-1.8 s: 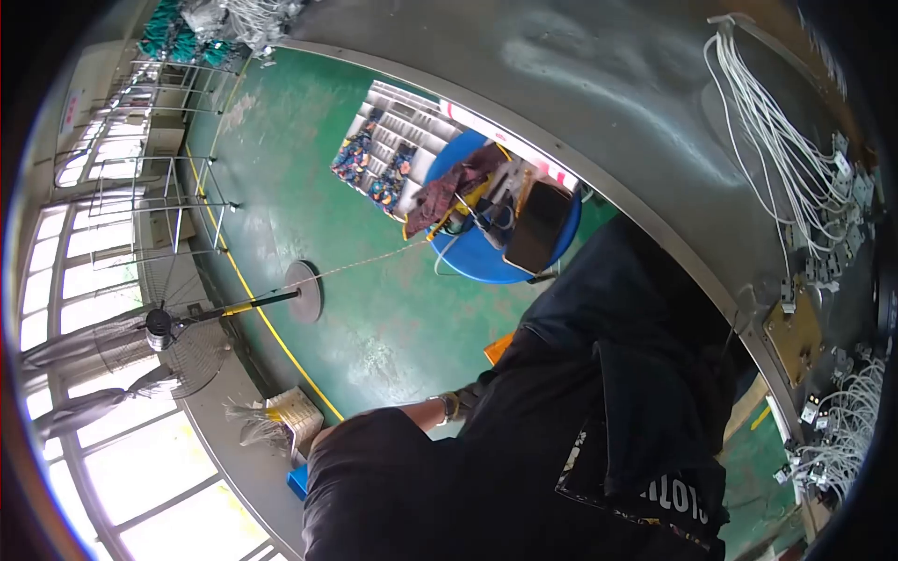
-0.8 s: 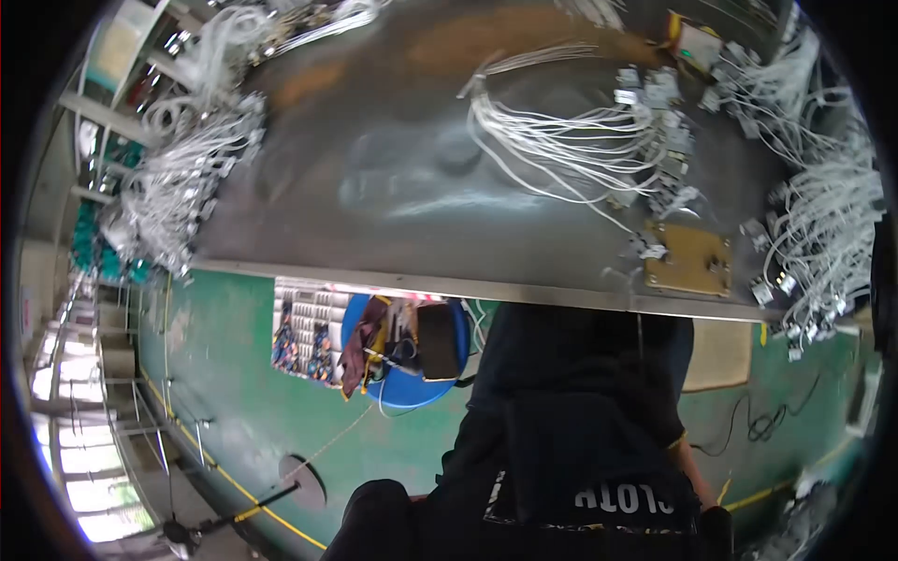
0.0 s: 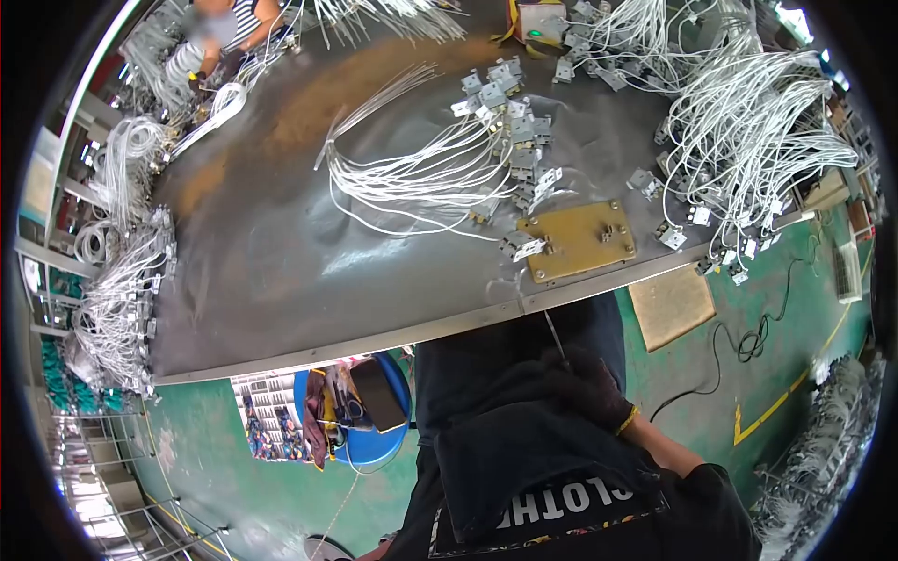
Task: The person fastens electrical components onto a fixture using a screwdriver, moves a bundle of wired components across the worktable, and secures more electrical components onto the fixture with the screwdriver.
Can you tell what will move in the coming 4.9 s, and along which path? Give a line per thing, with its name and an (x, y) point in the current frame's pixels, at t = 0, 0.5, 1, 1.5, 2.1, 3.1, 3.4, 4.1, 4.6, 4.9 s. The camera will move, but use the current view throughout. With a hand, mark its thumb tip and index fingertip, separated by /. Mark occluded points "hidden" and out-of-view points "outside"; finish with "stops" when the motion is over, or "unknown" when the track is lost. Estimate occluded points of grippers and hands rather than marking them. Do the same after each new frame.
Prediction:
screwdriver: (558, 345) (571, 344) (588, 339) (563, 311) (617, 262) (590, 207) (579, 216) (567, 233) (612, 249) (598, 252)
wired socket with metal bracket: (525, 247) (525, 247) (525, 247) (525, 247) (583, 241) (561, 232) (559, 233) (558, 235) (570, 242) (572, 243)
left hand: (423, 457)/(421, 458) (419, 453)/(417, 453) (408, 479)/(405, 474) (479, 239)/(460, 192) (558, 222)/(562, 201) (557, 277)/(550, 221) (556, 275)/(553, 219) (557, 261)/(553, 225) (575, 268)/(572, 228) (574, 261)/(573, 227)
right hand: (550, 382)/(547, 365) (562, 380)/(558, 362) (577, 373)/(575, 356) (557, 343)/(552, 321) (601, 283)/(603, 261) (575, 240)/(580, 231) (570, 245)/(578, 231) (556, 253)/(566, 236) (623, 283)/(616, 242) (622, 280)/(613, 253)

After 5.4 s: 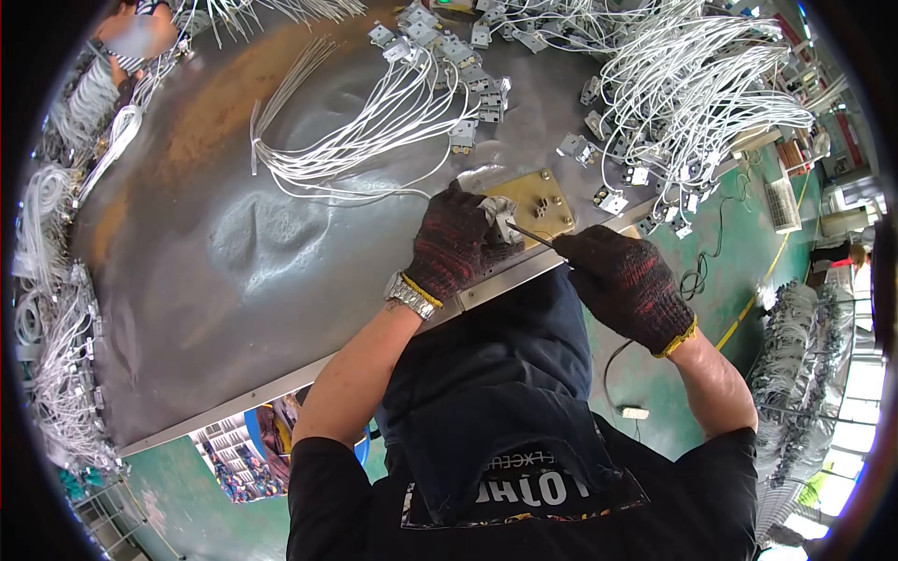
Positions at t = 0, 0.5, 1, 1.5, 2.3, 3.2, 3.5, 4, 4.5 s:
screwdriver: (544, 243) (540, 241) (548, 230) (535, 260) (527, 276) (514, 218) (508, 200) (525, 197) (523, 198)
tied bundle of white wired components: (379, 132) (379, 132) (379, 132) (379, 132) (356, 106) (370, 123) (384, 125) stops
wired socket with metal bracket: (507, 224) (508, 223) (504, 221) (479, 238) hidden hidden hidden hidden hidden
wired socket with metal bracket: hidden hidden hidden hidden (390, 134) (433, 192) (436, 201) (488, 221) (494, 216)
left hand: (517, 245)/(508, 209) (520, 244)/(508, 206) (519, 244)/(506, 205) (493, 261)/(477, 216) (426, 173)/(388, 142) (437, 224)/(412, 194) (444, 224)/(413, 192) (488, 252)/(470, 228) (484, 257)/(479, 222)
right hand: (581, 271)/(564, 243) (576, 268)/(560, 245) (580, 268)/(566, 236) (542, 298)/(532, 275) (531, 321)/(523, 300) (506, 256)/(503, 237) (503, 241)/(499, 211) (507, 235)/(502, 219) (507, 233)/(511, 221)

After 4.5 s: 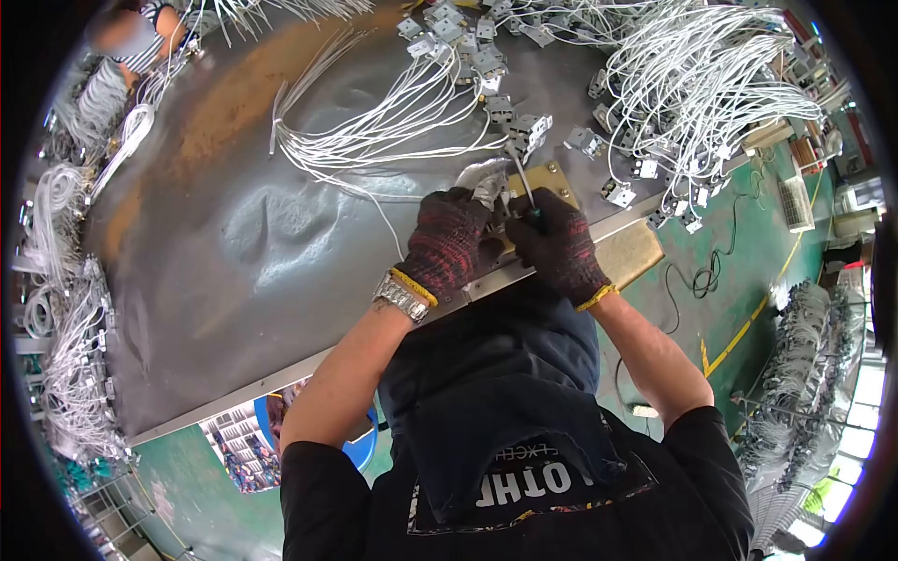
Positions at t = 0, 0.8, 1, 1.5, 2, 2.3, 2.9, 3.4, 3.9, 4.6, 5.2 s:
screwdriver: (528, 189) (520, 193) (525, 191) (553, 211) (542, 222) (542, 221) (556, 203) (564, 117) (538, 172) (501, 202) (548, 206)
wired socket with metal bracket: (500, 208) (497, 206) (500, 205) (508, 206) (509, 207) (513, 205) (508, 206) (473, 268) hidden hidden hidden
wired socket with metal bracket: hidden hidden hidden hidden hidden hidden (533, 125) (533, 125) (492, 196) (490, 213) (511, 210)
left hand: (491, 249)/(485, 214) (489, 237)/(482, 204) (498, 227)/(487, 203) (505, 227)/(498, 200) (508, 223)/(502, 191) (508, 224)/(504, 191) (508, 226)/(503, 190) (488, 298)/(479, 261) (479, 244)/(466, 209) (492, 242)/(481, 204) (506, 225)/(504, 203)
right hand: (512, 224)/(517, 212) (502, 235)/(501, 226) (502, 234)/(504, 223) (579, 241)/(565, 207) (582, 251)/(564, 226) (577, 251)/(559, 224) (580, 238)/(567, 208) (555, 138)/(547, 137) (509, 206)/(512, 204) (500, 225)/(510, 209) (576, 242)/(562, 210)

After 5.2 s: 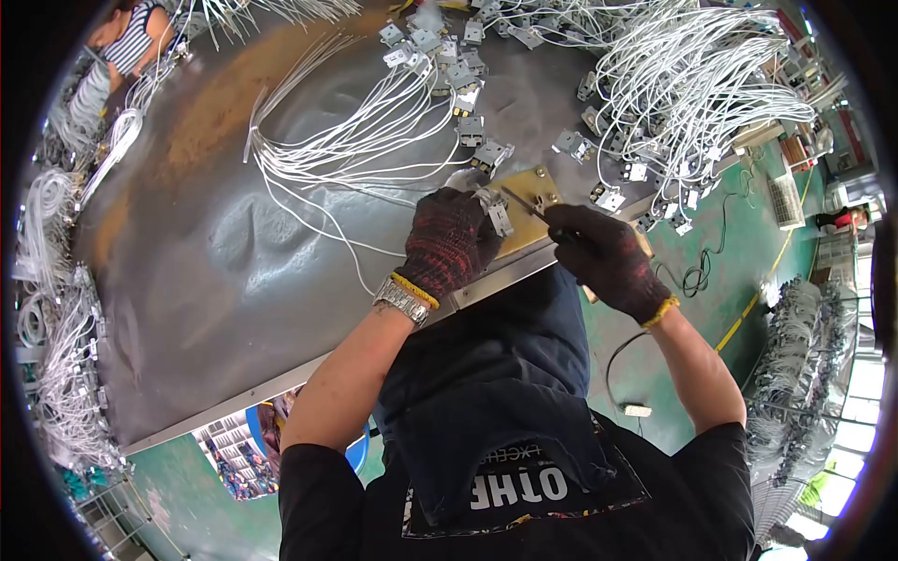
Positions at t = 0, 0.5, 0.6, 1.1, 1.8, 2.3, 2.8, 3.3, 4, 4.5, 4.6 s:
screwdriver: (536, 213) (534, 235) (534, 234) (536, 236) (489, 143) (520, 163) (505, 186) (502, 211) (533, 239) stops
wired socket with metal bracket: (498, 216) (498, 216) (498, 216) (499, 213) (460, 259) hidden hidden hidden hidden hidden hidden
wired socket with metal bracket: (491, 157) (491, 157) (491, 157) (491, 157) (473, 165) (479, 200) (484, 216) (494, 213) stops
left hand: (494, 232)/(491, 209) (493, 224)/(494, 201) (493, 224)/(494, 200) (497, 232)/(496, 202) (481, 277)/(454, 247) (481, 256)/(451, 232) (472, 251)/(463, 225) (495, 243)/(487, 213) (498, 235)/(496, 198) stops
right hand: (564, 249)/(550, 217) (570, 264)/(555, 239) (570, 266)/(552, 242) (568, 267)/(555, 238) (490, 169)/(493, 160) (496, 209)/(494, 206) (499, 230)/(504, 218) (502, 250)/(503, 229) (570, 267)/(553, 247) stops

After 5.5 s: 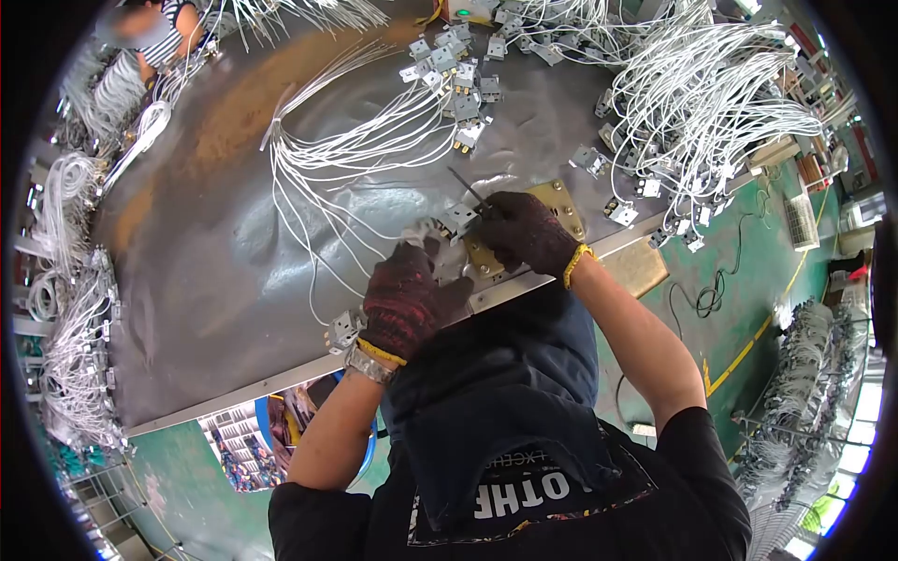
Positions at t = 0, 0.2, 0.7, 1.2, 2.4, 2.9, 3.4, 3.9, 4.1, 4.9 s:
screwdriver: (473, 194) (508, 189) (527, 196) (514, 206) (547, 242) (557, 230) (535, 258) (542, 267) (550, 260) (527, 190)
tied bundle of white wired components: (379, 140) (379, 140) (379, 140) (379, 140) (379, 140) (379, 140) (375, 144) (368, 137) (369, 139) (394, 156)
wired socket with metal bracket: (457, 220) (474, 219) (506, 220) (501, 225) (516, 222) (506, 228) hidden hidden hidden hidden
wired socket with metal bracket: hidden hidden hidden hidden (470, 145) (470, 145) (470, 145) (451, 131) (476, 168) (500, 225)
left hand: (463, 287)/(434, 241) (482, 277)/(449, 255) (498, 274)/(475, 241) (499, 267)/(475, 240) (517, 244)/(506, 216) (519, 253)/(497, 227) (492, 241)/(468, 194) (476, 185)/(428, 153) (474, 222)/(441, 192) (489, 276)/(469, 232)
right hand: (478, 232)/(479, 227) (487, 233)/(489, 227) (517, 231)/(527, 218) (508, 239)/(518, 224) (577, 269)/(562, 245) (576, 263)/(570, 232) (544, 293)/(542, 261) (550, 308)/(546, 281) (546, 305)/(543, 276) (515, 238)/(516, 214)

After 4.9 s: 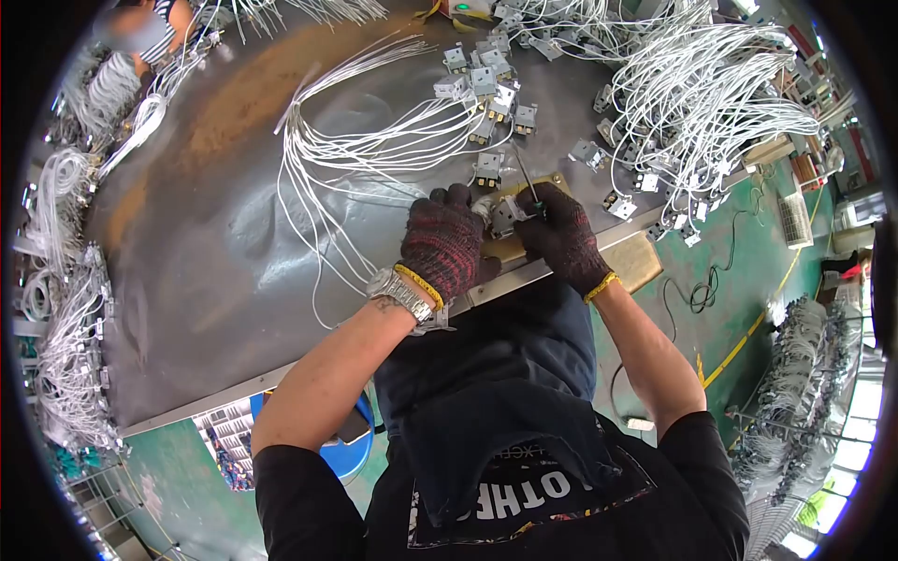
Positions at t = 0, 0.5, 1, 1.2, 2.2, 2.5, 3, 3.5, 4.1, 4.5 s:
screwdriver: (529, 182) (521, 183) (516, 193) (518, 194) (550, 238) (551, 242) (550, 241) (527, 185) (490, 168) (521, 172)
wired socket with metal bracket: (488, 168) (488, 168) (488, 168) (488, 168) (488, 168) (488, 168) (488, 168) (488, 168) (488, 168) (496, 203)
left hand: (491, 268)/(470, 224) (500, 244)/(480, 222) (494, 251)/(477, 231) (493, 251)/(475, 234) (513, 234)/(510, 208) (511, 239)/(512, 209) (508, 237)/(505, 210) (496, 289)/(483, 259) (465, 250)/(436, 215) (470, 259)/(459, 225)
right hand: (517, 229)/(518, 206) (519, 218)/(520, 200) (518, 222)/(518, 201) (520, 225)/(519, 204) (584, 267)/(568, 244) (582, 271)/(567, 249) (580, 270)/(568, 245) (533, 225)/(535, 188) (497, 207)/(490, 186) (512, 206)/(502, 190)

